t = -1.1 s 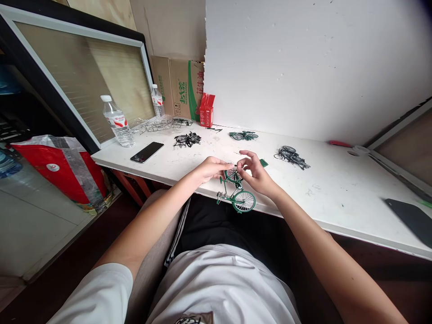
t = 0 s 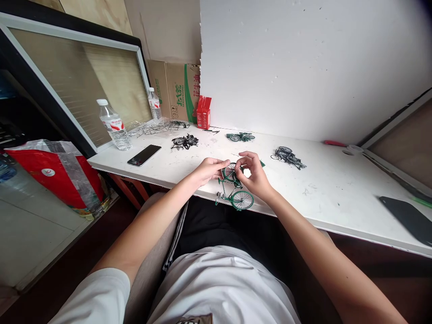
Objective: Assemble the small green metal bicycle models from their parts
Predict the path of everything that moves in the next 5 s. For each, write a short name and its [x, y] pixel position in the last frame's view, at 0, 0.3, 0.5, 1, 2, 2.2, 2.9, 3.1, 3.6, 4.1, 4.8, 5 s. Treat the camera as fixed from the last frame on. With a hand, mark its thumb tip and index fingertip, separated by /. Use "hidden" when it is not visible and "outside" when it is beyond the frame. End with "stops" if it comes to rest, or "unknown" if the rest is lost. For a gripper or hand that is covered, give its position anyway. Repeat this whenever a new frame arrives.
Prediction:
small green metal bicycle model: [234, 187] [232, 185] [229, 183] [230, 182] [232, 189] [232, 190] [234, 185] [234, 185] [235, 185] [228, 189] [227, 194] [227, 195]
left hand: [235, 161]/[230, 167] [234, 160]/[229, 166] [232, 160]/[226, 166] [232, 158]/[227, 163] [242, 163]/[234, 166] [240, 162]/[234, 166] [239, 162]/[234, 164] [240, 162]/[234, 164] [239, 162]/[233, 165] [239, 167]/[231, 169] [241, 173]/[233, 175] [241, 174]/[233, 176]
right hand: [236, 170]/[240, 156] [243, 163]/[248, 152] [245, 168]/[246, 159] [245, 162]/[243, 161] [237, 166]/[235, 169] [239, 169]/[234, 170] [239, 172]/[235, 168] [239, 171]/[236, 167] [244, 164]/[241, 163] [245, 172]/[242, 173] stops

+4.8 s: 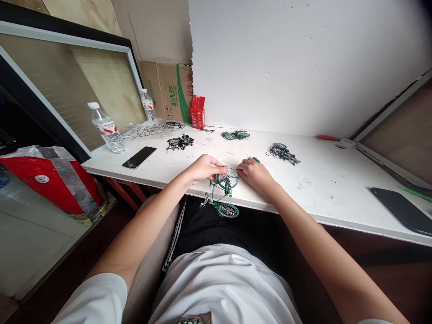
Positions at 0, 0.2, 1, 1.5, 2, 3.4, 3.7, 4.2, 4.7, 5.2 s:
right hand: [238, 170]/[237, 172] [238, 170]/[238, 172] [244, 169]/[241, 170] [233, 169]/[234, 171] [229, 174]/[229, 175] [231, 178]/[226, 179] [231, 179]/[227, 180] [233, 179]/[231, 181] [232, 178]/[228, 180] [232, 175]/[230, 177]

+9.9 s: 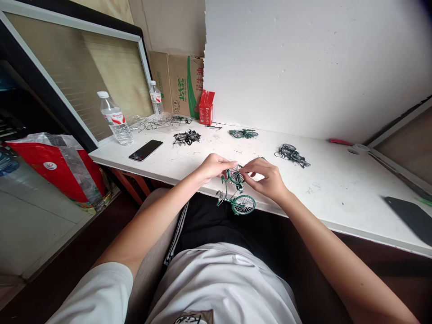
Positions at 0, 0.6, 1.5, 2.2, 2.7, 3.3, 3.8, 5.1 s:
small green metal bicycle model: [236, 191] [237, 192] [237, 190] [239, 189] [239, 185] [222, 172] [227, 178] [240, 192]
left hand: [242, 163]/[236, 169] [242, 163]/[235, 170] [241, 165]/[238, 169] [242, 163]/[238, 168] [240, 161]/[235, 167] [223, 152]/[218, 155] [229, 156]/[224, 160] [246, 165]/[240, 172]
right hand: [243, 174]/[239, 174] [243, 174]/[239, 175] [243, 174]/[240, 175] [243, 170]/[241, 169] [241, 166]/[240, 167] [252, 179]/[250, 179] [254, 180]/[251, 185] [248, 166]/[247, 170]

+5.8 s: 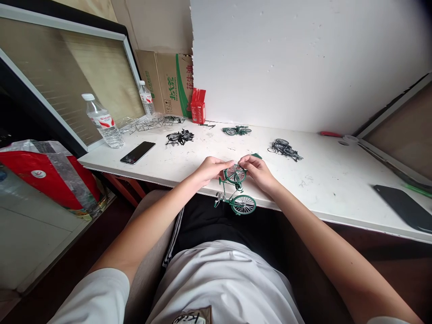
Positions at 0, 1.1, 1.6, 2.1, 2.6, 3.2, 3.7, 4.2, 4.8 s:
right hand: [241, 163]/[240, 165] [243, 169]/[241, 172] [253, 161]/[252, 166] [245, 159]/[245, 167] [246, 157]/[246, 164] [239, 160]/[243, 169] [238, 161]/[242, 169] [240, 160]/[244, 169] [243, 160]/[244, 166]

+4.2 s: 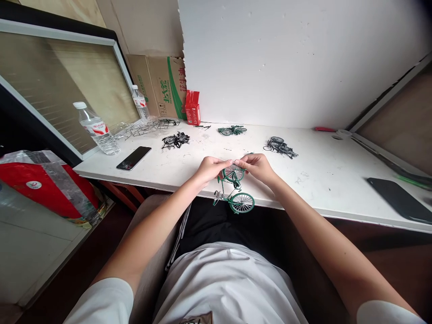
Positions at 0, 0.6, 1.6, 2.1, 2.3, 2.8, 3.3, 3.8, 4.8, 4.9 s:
small green metal bicycle model: [234, 189] [237, 187] [237, 187] [233, 187] [233, 186] [232, 186] [224, 182] [202, 178] stops
left hand: [236, 162]/[231, 170] [238, 163]/[233, 169] [237, 163]/[231, 170] [235, 163]/[229, 170] [233, 162]/[228, 169] [232, 161]/[225, 169] [225, 158]/[219, 165] [209, 157]/[205, 160] stops
right hand: [235, 162]/[240, 170] [238, 162]/[240, 167] [241, 157]/[238, 160] [238, 162]/[237, 161] [237, 162]/[237, 160] [237, 163]/[236, 161] [237, 161]/[237, 161] [227, 172]/[223, 174] [226, 170]/[227, 170] [225, 168]/[224, 168]

